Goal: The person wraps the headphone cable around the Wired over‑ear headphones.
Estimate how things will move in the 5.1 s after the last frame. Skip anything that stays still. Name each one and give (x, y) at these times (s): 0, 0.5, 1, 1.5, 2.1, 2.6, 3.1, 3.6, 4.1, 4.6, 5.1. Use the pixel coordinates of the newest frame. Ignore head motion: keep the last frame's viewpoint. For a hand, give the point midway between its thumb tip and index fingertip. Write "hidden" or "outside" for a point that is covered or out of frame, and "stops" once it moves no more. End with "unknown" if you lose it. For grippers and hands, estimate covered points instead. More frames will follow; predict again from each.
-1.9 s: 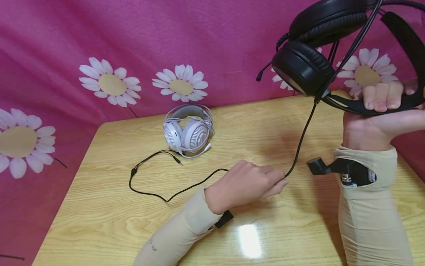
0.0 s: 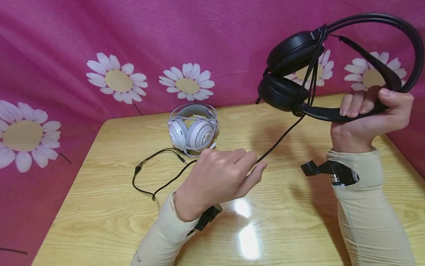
black wired over-ear headphones: (307, 75) (295, 82) (283, 90) (273, 102) (267, 112) (270, 124) (270, 125) (277, 121) (274, 121) (270, 129) (268, 136)
left hand: (254, 167) (242, 160) (235, 155) (229, 150) (224, 147) (217, 148) (212, 150) (203, 146) (194, 134) (194, 129) (191, 125)
right hand: (373, 103) (356, 101) (342, 97) (329, 100) (313, 109) (308, 113) (307, 111) (317, 107) (315, 108) (303, 113) (305, 121)

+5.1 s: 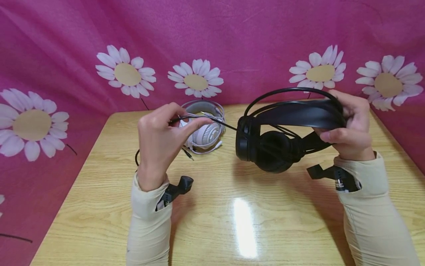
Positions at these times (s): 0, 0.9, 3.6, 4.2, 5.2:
black wired over-ear headphones: (280, 136) (275, 148) (259, 134) (267, 117) (287, 95)
right hand: (319, 122) (326, 129) (347, 131) (353, 119) (376, 115)

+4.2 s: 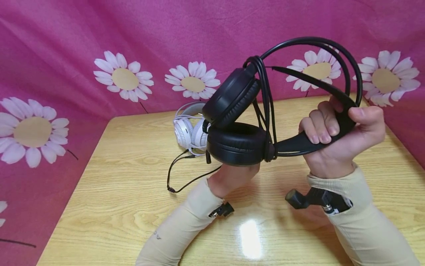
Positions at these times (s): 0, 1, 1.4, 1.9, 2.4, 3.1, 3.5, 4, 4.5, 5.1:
black wired over-ear headphones: (262, 117) (281, 95) (290, 88) (291, 87) (286, 89) (284, 93) (284, 94) (292, 88) (302, 84) (283, 97)
left hand: (253, 147) (281, 169) (282, 171) (270, 163) (256, 154) (240, 145) (223, 135) (215, 132) (222, 141) (221, 132)
right hand: (346, 117) (368, 112) (374, 113) (364, 108) (353, 106) (343, 103) (341, 101) (352, 103) (366, 97) (344, 98)

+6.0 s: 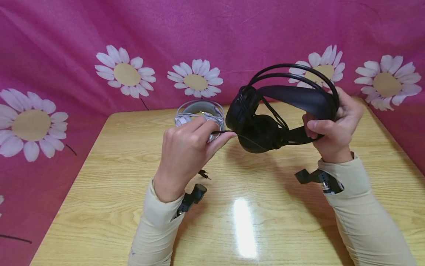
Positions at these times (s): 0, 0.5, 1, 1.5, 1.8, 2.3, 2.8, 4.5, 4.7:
black wired over-ear headphones: (271, 117) (269, 126) (267, 136) (271, 147) (272, 152) (271, 152) (269, 152) (267, 119) (266, 112)
left hand: (227, 137) (227, 138) (226, 141) (228, 153) (226, 156) (223, 146) (231, 129) unknown
right hand: (312, 109) (304, 115) (307, 124) (319, 131) (322, 131) (318, 129) (321, 133) (347, 115) (341, 113)

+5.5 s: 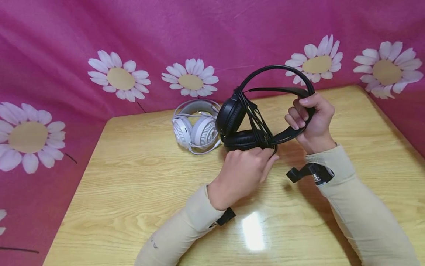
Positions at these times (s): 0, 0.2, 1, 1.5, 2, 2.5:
black wired over-ear headphones: (258, 118) (258, 121) (255, 122) (246, 118) (242, 120) hidden
left hand: (273, 157) (275, 150) (277, 137) (268, 124) (267, 116) unknown
right hand: (303, 106) (299, 107) (284, 101) (263, 100) (257, 102) unknown

